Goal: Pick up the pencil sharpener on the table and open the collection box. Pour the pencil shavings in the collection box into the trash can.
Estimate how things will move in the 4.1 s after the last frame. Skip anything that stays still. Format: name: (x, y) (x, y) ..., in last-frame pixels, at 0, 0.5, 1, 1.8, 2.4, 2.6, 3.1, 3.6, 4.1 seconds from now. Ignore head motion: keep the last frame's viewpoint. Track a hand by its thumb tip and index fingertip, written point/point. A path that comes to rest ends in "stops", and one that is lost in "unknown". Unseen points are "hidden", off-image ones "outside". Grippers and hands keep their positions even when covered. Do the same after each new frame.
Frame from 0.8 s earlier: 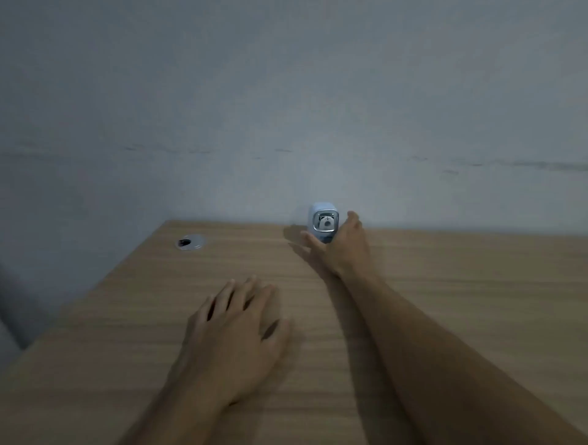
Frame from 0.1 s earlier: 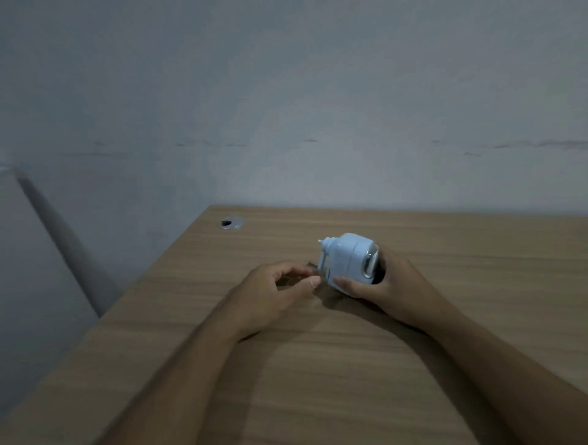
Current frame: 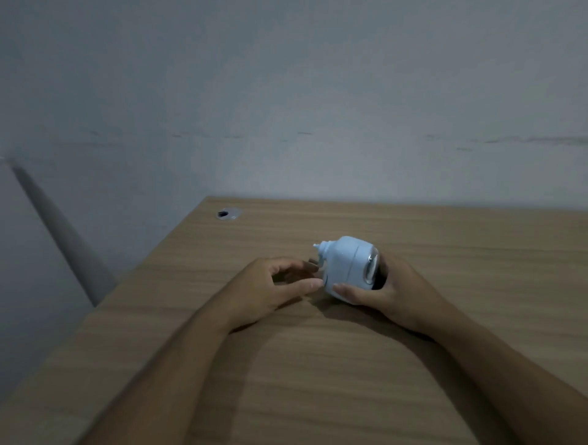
light blue pencil sharpener: (350, 266) (341, 285) (351, 288) (368, 260) stops
translucent shavings collection box: hidden (320, 305) (269, 343) outside outside outside outside outside outside
left hand: (318, 283)/(320, 270) (320, 320)/(328, 288) (246, 365)/(252, 316) outside outside outside outside outside outside
right hand: (338, 289)/(337, 253) (342, 323)/(335, 271) (350, 348)/(346, 291) outside outside outside outside outside outside

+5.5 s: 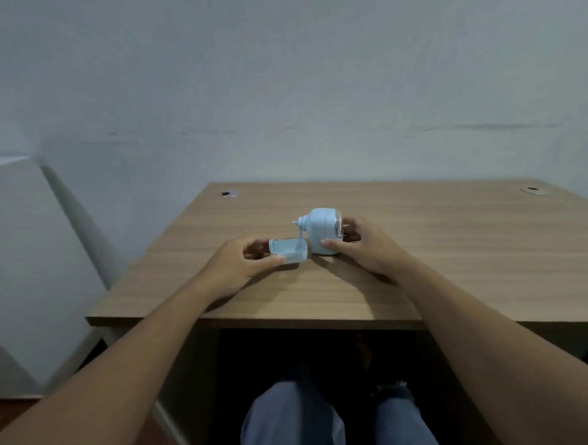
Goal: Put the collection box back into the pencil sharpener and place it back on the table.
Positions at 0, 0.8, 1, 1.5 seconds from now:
light blue pencil sharpener: (323, 230) (310, 215) (319, 198) (319, 178)
left hand: (281, 261)/(279, 243) (305, 221)/(281, 191) (295, 206)/(283, 197) (300, 204)/(292, 191)
right hand: (322, 247)/(331, 226) (305, 219)/(318, 210) (306, 203)/(324, 200) (304, 182)/(325, 179)

